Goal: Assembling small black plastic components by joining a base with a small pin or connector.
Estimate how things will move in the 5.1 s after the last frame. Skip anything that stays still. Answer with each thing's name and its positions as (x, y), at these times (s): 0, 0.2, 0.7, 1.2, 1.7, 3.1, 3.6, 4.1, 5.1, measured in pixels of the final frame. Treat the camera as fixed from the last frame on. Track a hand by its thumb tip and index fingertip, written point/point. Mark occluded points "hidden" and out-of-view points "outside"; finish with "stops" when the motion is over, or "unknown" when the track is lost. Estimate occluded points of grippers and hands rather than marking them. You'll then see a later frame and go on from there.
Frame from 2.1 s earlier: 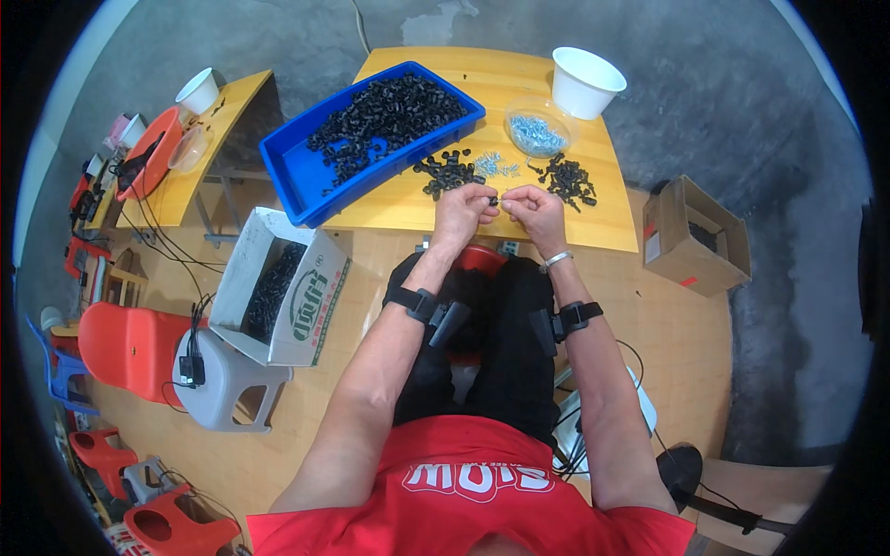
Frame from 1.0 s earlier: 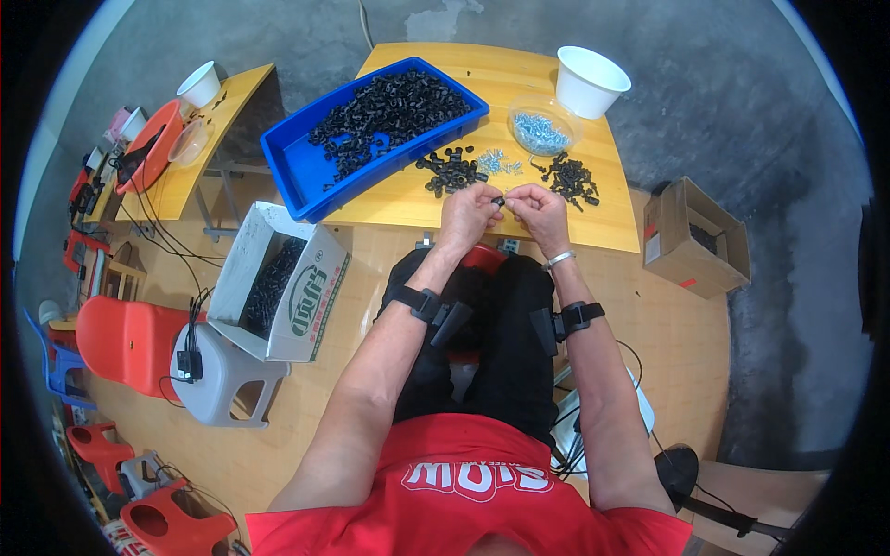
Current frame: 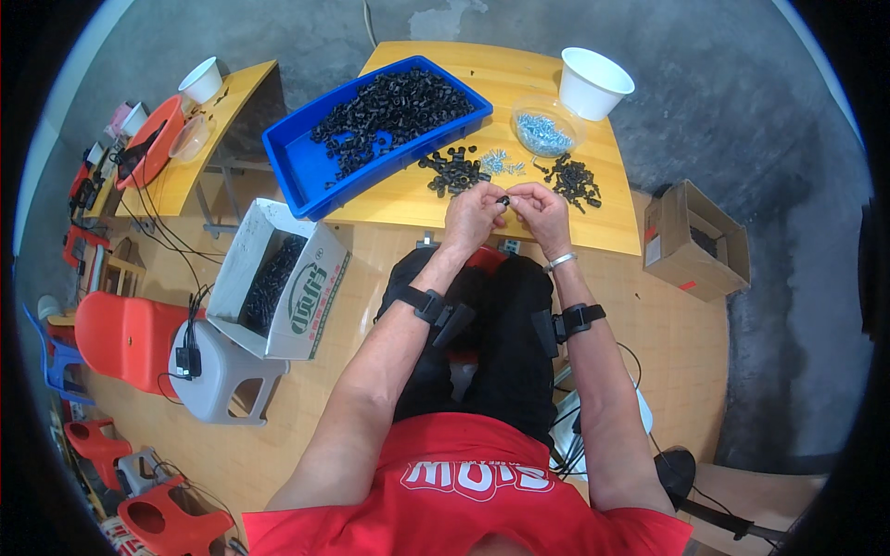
black plastic base: (503, 200) (504, 201) (504, 202) (499, 202) (435, 211) (488, 203) (488, 203) (493, 205) (494, 208)
left hand: (502, 206)/(502, 201) (502, 206)/(503, 201) (501, 207)/(503, 200) (498, 208)/(499, 201) (436, 217)/(438, 206) (479, 199)/(488, 196) stops
right hand: (511, 200)/(513, 197) (511, 200)/(512, 196) (512, 201)/(511, 196) (515, 198)/(515, 195) (474, 199)/(474, 193) (498, 199)/(498, 200) (497, 200)/(499, 204) (503, 202)/(498, 197) (505, 202)/(505, 203)

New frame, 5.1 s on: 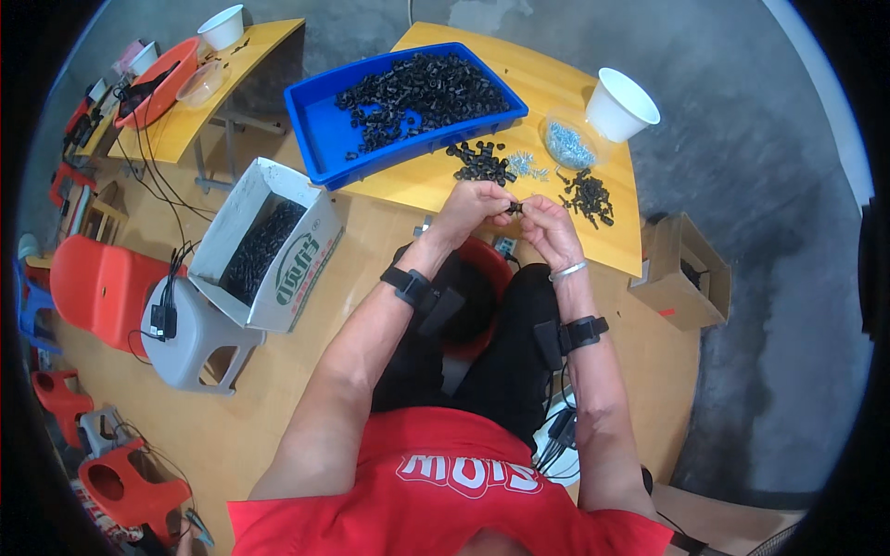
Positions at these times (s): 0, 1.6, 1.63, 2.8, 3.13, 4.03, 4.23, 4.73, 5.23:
black plastic base: hidden hidden hidden hidden hidden hidden (463, 185) (465, 179) (500, 203)
left hand: (506, 202)/(513, 200) (502, 201)/(507, 198) (502, 200)/(508, 198) (508, 201)/(512, 206) (509, 205)/(512, 210) (496, 241)/(498, 235) (462, 191)/(461, 182) (468, 188)/(467, 178) (498, 208)/(500, 196)
right hand: (526, 205)/(526, 205) (516, 205)/(520, 207) (516, 205)/(520, 207) (526, 210)/(522, 206) (523, 212)/(522, 211) (536, 195)/(540, 193) (538, 195)/(542, 191) (535, 196)/(535, 193) (511, 200)/(513, 199)

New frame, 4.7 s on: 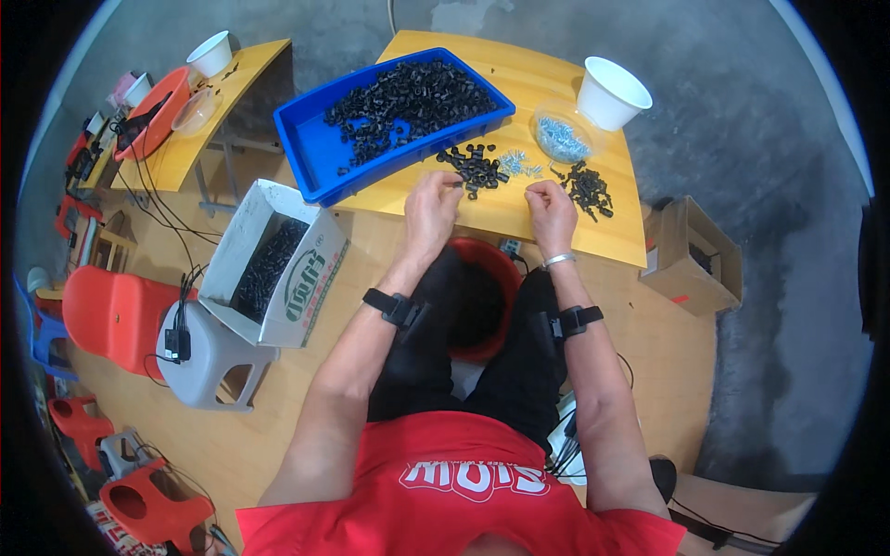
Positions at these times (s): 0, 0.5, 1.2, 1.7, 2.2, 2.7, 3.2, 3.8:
black plastic base: (458, 183) (495, 204) (493, 209) (446, 193) (478, 195) (508, 198) stops
small black plastic cap: hidden hidden hidden (474, 194) (499, 196) (513, 198) hidden hidden
left hand: (461, 192)/(460, 182) (493, 210)/(494, 198) (495, 212)/(496, 199) (447, 197)/(449, 188) (476, 196)/(483, 189) (500, 195)/(509, 190) stops
right hand: (531, 194)/(531, 192) (505, 200)/(507, 199) (499, 202)/(503, 201) (484, 198)/(485, 191) (502, 193)/(502, 196) (520, 187)/(519, 196) (518, 195)/(515, 195) (519, 198)/(517, 199)

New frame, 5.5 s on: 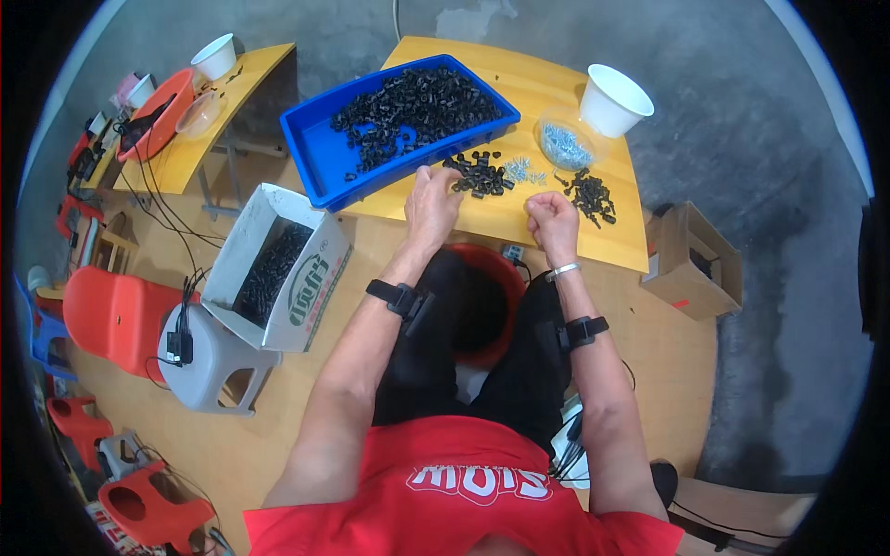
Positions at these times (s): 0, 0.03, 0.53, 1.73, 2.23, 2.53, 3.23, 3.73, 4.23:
black plastic base: (456, 188) (456, 186) hidden (491, 199) (492, 200) (491, 200) (463, 188) (466, 185) (495, 198)
small black plastic cap: hidden hidden hidden hidden hidden hidden (471, 195) (488, 201) (515, 203)
left hand: (460, 195)/(456, 177) (457, 194)/(453, 177) (464, 198)/(457, 193) (482, 205)/(485, 194) (482, 206)/(484, 197) (485, 205)/(485, 196) (457, 184)/(459, 177) (460, 188)/(463, 182) (488, 197)/(496, 191)
right hand: (529, 202)/(531, 204) (529, 202)/(531, 204) (535, 200)/(536, 198) (513, 200)/(513, 196) (502, 202)/(503, 200) (500, 203)/(502, 203) (474, 198)/(475, 192) (485, 205)/(487, 198) (520, 203)/(521, 198)

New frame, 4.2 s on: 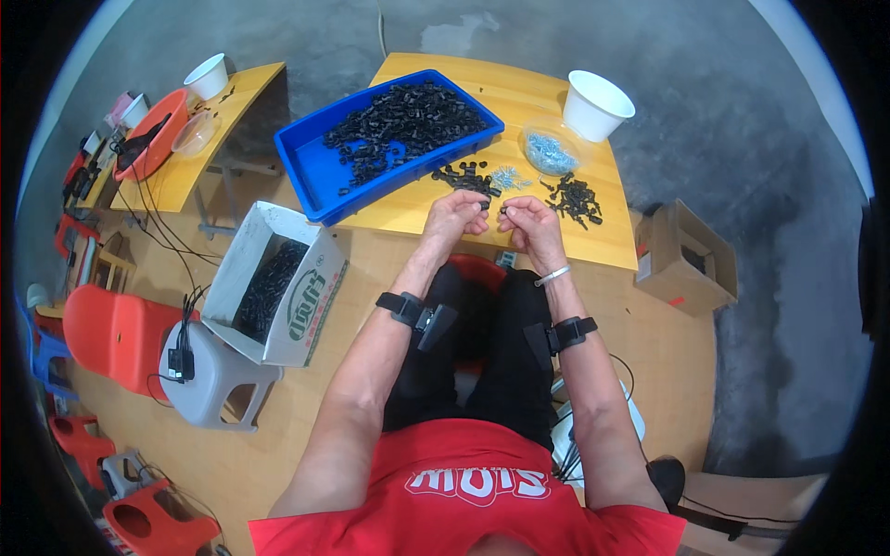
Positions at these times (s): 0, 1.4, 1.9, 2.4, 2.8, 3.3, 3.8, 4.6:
black plastic base: hidden hidden (446, 201) (449, 204) (451, 206) (476, 207) hidden hidden
left hand: (478, 205)/(485, 200) (488, 211)/(494, 212) (488, 255)/(490, 254) (444, 202)/(443, 192) (450, 207)/(449, 203) (476, 211)/(474, 204) (496, 206)/(497, 202) (495, 202)/(493, 200)
right hand: (508, 210)/(509, 204) (499, 217)/(504, 219) (520, 202)/(519, 205) (529, 198)/(530, 191) (524, 194)/(526, 190) (521, 195)/(523, 189) (516, 196)/(515, 199) (508, 204)/(512, 200)

